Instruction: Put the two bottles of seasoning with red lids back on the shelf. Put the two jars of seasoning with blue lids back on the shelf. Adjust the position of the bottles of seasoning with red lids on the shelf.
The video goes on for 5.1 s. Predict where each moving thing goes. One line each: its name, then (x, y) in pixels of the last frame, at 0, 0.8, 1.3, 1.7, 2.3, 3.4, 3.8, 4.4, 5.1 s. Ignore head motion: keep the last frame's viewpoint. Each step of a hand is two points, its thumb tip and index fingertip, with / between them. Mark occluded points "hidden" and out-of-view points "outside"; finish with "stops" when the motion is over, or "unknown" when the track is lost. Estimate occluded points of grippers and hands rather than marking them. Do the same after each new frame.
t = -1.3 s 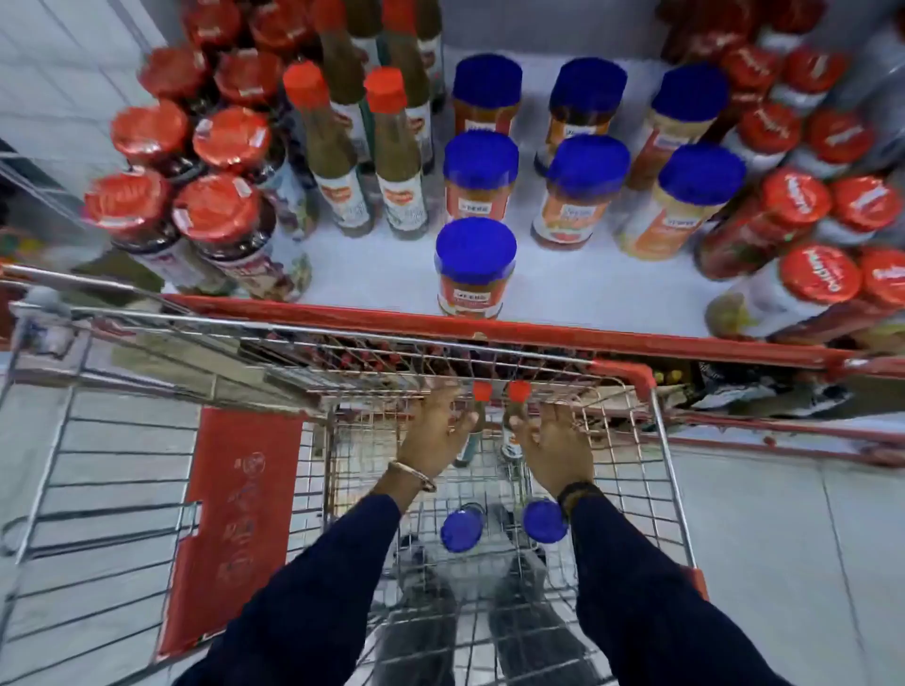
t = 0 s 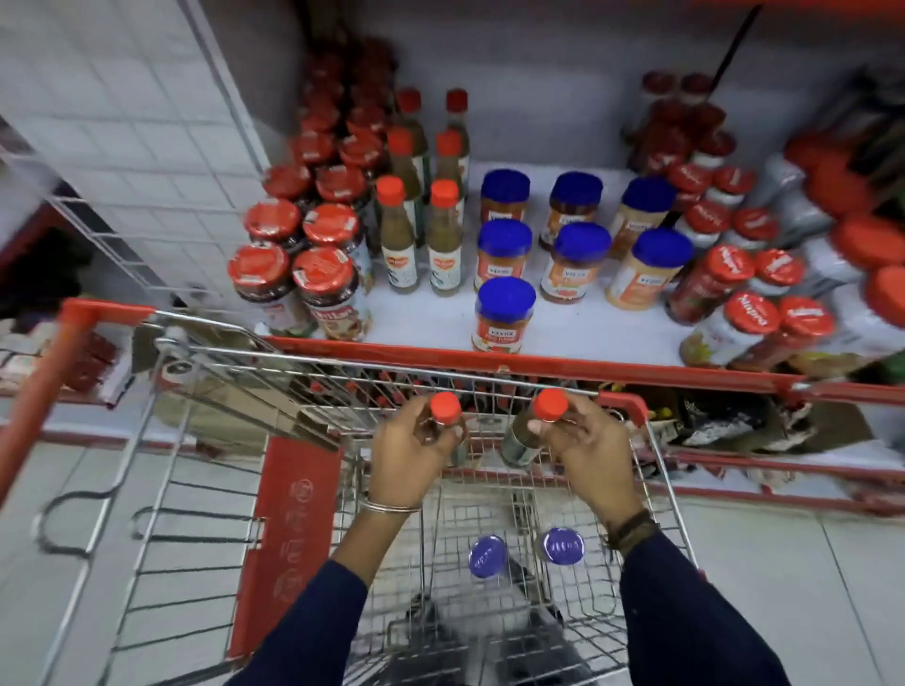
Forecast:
green sauce bottle with red lid: (451, 431) (388, 296) stops
green sauce bottle with red lid: (530, 430) (446, 294) stops
blue-lidded jar with green label: (488, 554) (488, 554) (488, 554) (488, 554) (495, 548) (599, 341) (602, 320) (597, 319) (585, 321)
blue-lidded jar with orange label: (560, 545) (560, 545) (560, 545) (560, 545) (554, 548) (707, 337) (683, 316) (663, 323) (651, 324)
left hand: (460, 430)/(454, 404) (400, 290)/(384, 266) (398, 290)/(374, 249) (459, 404)/(450, 378) (508, 569)/(485, 532) (614, 355)/(603, 297) (606, 323)/(614, 285) (599, 329)/(611, 276) (393, 281)/(375, 215)
right hand: (530, 425)/(537, 398) (437, 274)/(448, 246) (431, 285)/(440, 257) (495, 412)/(498, 380) (561, 578)/(548, 533) (695, 358)/(702, 295) (681, 326)/(678, 286) (661, 333)/(669, 274) (440, 285)/(434, 248)

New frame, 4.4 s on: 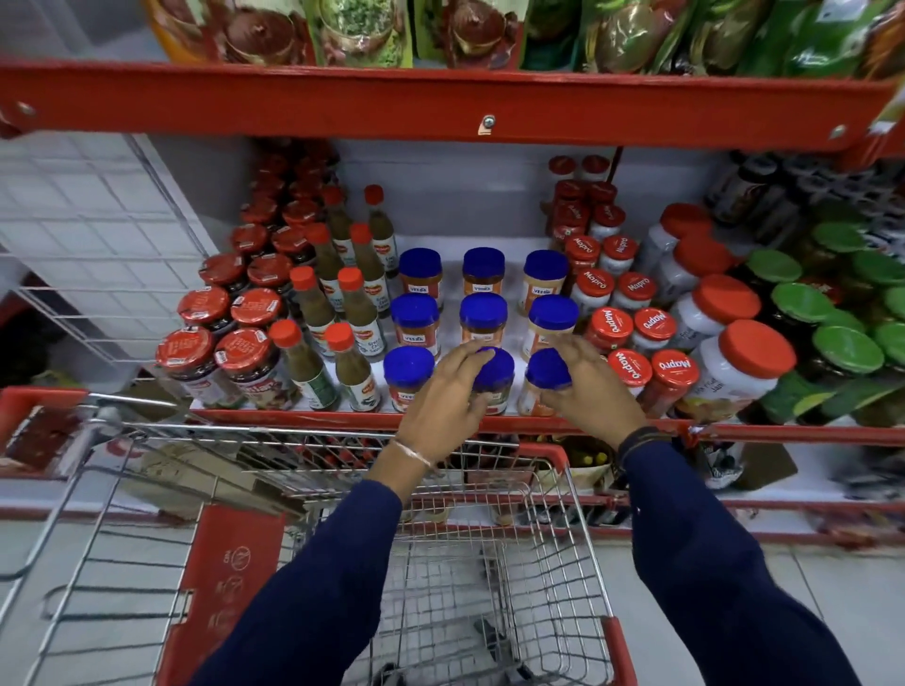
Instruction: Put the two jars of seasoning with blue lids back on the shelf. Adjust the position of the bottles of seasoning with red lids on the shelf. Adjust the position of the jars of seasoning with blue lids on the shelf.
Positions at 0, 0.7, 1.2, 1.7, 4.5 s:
left hand: (484, 391)/(491, 344) (298, 358)/(281, 302) (307, 354)/(291, 325) (298, 358)/(292, 324) (545, 392)/(535, 376)
right hand: (542, 391)/(547, 338) (342, 359)/(338, 326) (321, 359)/(340, 333) (329, 360)/(339, 338) (597, 401)/(589, 397)

